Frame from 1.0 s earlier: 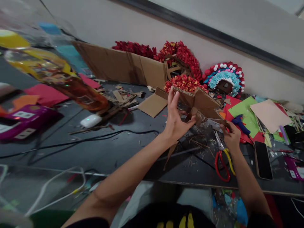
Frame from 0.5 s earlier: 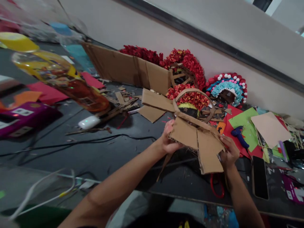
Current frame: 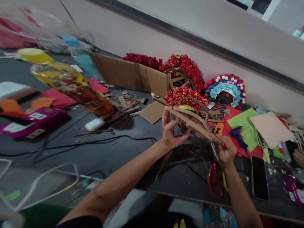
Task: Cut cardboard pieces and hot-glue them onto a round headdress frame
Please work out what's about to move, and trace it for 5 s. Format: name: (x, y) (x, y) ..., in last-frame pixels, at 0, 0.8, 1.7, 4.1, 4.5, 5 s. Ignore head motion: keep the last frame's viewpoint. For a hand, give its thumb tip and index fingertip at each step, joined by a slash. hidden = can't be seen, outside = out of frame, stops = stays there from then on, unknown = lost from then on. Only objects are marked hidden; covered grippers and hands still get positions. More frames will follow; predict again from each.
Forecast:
cardboard headdress frame with panels: (191, 118) (185, 109) (187, 111) (191, 118) (192, 126) (192, 126)
left hand: (190, 132)/(175, 118) (185, 117)/(164, 99) (188, 122)/(167, 101) (190, 131)/(186, 125) (195, 142)/(194, 145) (195, 142)/(194, 145)
right hand: (218, 141)/(216, 137) (220, 135)/(221, 130) (219, 136)/(219, 131) (217, 143)/(222, 135) (218, 162)/(220, 160) (218, 162)/(217, 159)

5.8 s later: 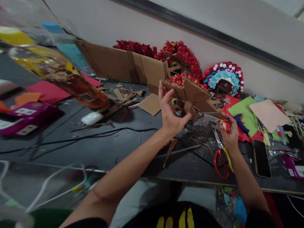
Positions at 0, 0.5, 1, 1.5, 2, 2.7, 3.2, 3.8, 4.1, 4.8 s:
cardboard headdress frame with panels: (191, 100) (197, 108) (198, 107) (198, 107) (199, 108) stops
left hand: (192, 110)/(176, 91) (200, 118)/(186, 97) (198, 117)/(182, 95) (193, 114)/(181, 95) (189, 113)/(182, 96) (188, 111)/(186, 99) (191, 111)/(187, 101) (188, 113)/(194, 112) stops
right hand: (220, 126)/(224, 116) (220, 126)/(219, 124) (221, 126)/(220, 123) (221, 125)/(220, 122) (223, 125)/(223, 121) stops

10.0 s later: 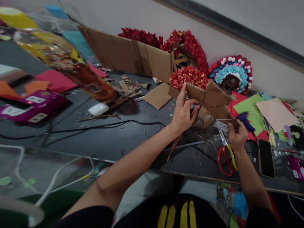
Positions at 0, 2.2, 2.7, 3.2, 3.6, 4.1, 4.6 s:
cardboard headdress frame with panels: (206, 104) (212, 100) (213, 100) (209, 107) (208, 106) (214, 103) (215, 102)
right hand: (228, 124)/(228, 122) (230, 130)/(225, 125) (232, 128)/(228, 123) (232, 124)/(232, 120) (232, 121)/(232, 118) (239, 118)/(239, 115) (241, 118)/(241, 115)

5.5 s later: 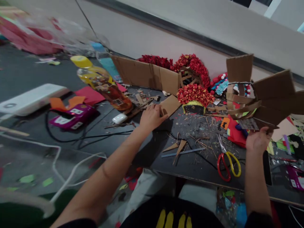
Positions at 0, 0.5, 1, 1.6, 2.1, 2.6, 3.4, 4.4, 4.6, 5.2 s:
cardboard headdress frame with panels: (254, 101) (262, 121) (227, 135) (221, 139) (222, 134) (218, 138) (218, 137) (216, 138) (216, 137) (216, 142)
small rectangular cardboard piece: (169, 106) (165, 104) (172, 100) (191, 89) (168, 89) (218, 92) (223, 100) (220, 104) stops
left hand: (168, 115)/(162, 109) (169, 114)/(157, 102) unknown
right hand: (262, 126)/(268, 122) (265, 151)/(270, 148) (242, 161)/(243, 155) (236, 160)/(237, 153) (240, 161)/(240, 155) (237, 160)/(237, 153) (237, 160)/(237, 154) (237, 161)/(235, 157) (238, 161)/(237, 156) (238, 162)/(239, 155)

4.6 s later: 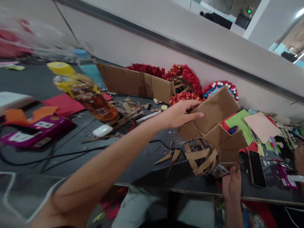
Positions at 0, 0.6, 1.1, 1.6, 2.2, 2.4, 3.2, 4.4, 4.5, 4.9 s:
cardboard headdress frame with panels: (211, 143) (212, 148) (212, 147) (196, 139) (190, 159) stops
small rectangular cardboard piece: (215, 110) (216, 110) (214, 109) (169, 93) (190, 125) (193, 140) (197, 131) (203, 139) stops
red and yellow scissors: (220, 183) (220, 183) (220, 183) (220, 183) (221, 163) (221, 163) (209, 177) (211, 172) stops
left hand: (206, 115)/(205, 112) (206, 116)/(205, 113) (203, 112)/(203, 110) (179, 119)/(167, 111) (183, 139)/(179, 133) (183, 138)/(180, 136) (191, 139)/(184, 133) (197, 146)/(191, 137) (197, 146)/(191, 138) (198, 149)/(191, 141)
right hand: (234, 166)/(232, 161) (234, 167)/(234, 159) (234, 166)/(233, 160) (210, 150)/(209, 148) (220, 170)/(223, 163) (221, 170)/(225, 165) (202, 189)/(205, 165) (202, 177)/(202, 164) (202, 177)/(202, 167) (203, 174)/(204, 174)

